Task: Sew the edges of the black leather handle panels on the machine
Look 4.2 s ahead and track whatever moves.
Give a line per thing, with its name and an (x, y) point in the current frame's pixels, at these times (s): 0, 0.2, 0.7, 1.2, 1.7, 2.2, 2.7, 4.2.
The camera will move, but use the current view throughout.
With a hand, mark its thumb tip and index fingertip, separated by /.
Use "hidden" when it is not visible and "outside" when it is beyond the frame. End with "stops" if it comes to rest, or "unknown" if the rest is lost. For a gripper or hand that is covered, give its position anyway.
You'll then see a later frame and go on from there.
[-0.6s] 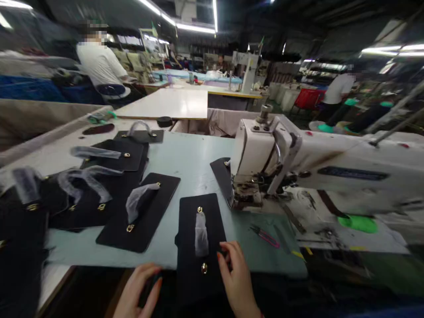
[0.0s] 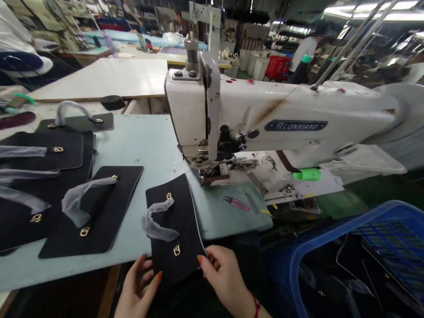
black leather panel with wrapped handle: (176, 230) (176, 227) (166, 194) (179, 167) (183, 173) (181, 169) (179, 172) (166, 166)
left hand: (162, 271)/(150, 255) (165, 271)/(176, 256) (174, 210)/(173, 211) (185, 172)/(187, 173) (190, 166)/(189, 170) (190, 173)/(192, 175) (191, 171)/(191, 174) (188, 177)/(185, 177)
right hand: (200, 254)/(200, 266) (191, 276)/(191, 285) (190, 221)/(188, 244) (197, 182)/(193, 201) (201, 176)/(195, 192) (196, 181)/(191, 195) (197, 181)/(190, 197) (197, 179)/(195, 195)

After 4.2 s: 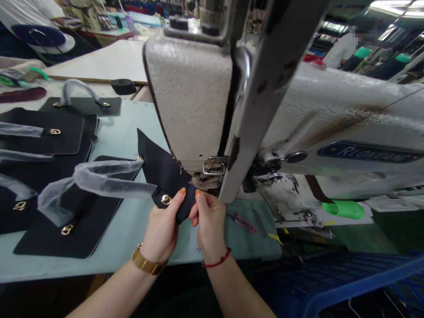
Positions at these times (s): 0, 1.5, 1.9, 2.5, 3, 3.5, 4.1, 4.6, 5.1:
black leather panel with wrapped handle: (162, 172) (157, 198) (157, 198) (157, 198) (157, 198) (157, 201) (141, 215) (136, 224) (141, 216)
pink thread snips: (242, 223) (240, 219) (215, 223) (186, 192) (225, 233) (245, 219) stops
right hand: (198, 191)/(193, 212) (253, 225)/(241, 219) (216, 226)/(212, 218) (184, 198)/(189, 196) (228, 236)/(226, 239) (209, 207)/(205, 209) (201, 207)/(198, 220) (202, 209)/(207, 229) (202, 198)/(207, 215)

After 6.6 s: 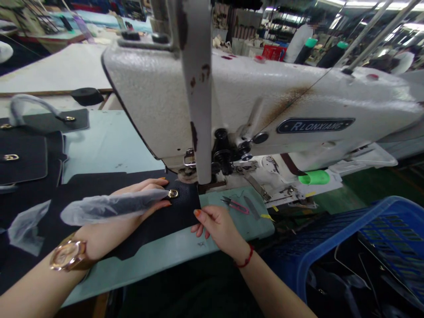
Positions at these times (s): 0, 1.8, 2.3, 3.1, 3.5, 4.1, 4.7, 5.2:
black leather panel with wrapped handle: (129, 215) (152, 198) (138, 199) (142, 200) (140, 198) (139, 208) (151, 234) (152, 229)
right hand: (194, 210)/(196, 228) (190, 185)/(192, 204) (192, 184)/(193, 204) (193, 211)/(191, 233) (190, 222)/(188, 243) (190, 222)/(188, 242) (202, 201)/(191, 201) (181, 192)/(181, 208)

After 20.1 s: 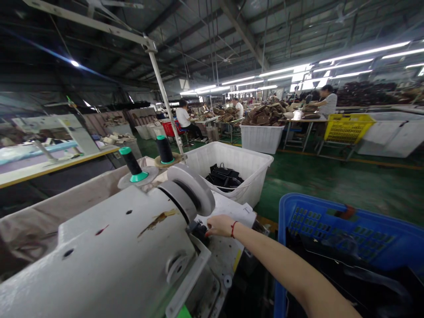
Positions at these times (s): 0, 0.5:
right hand: (205, 234)/(210, 228) (214, 239)/(220, 245)

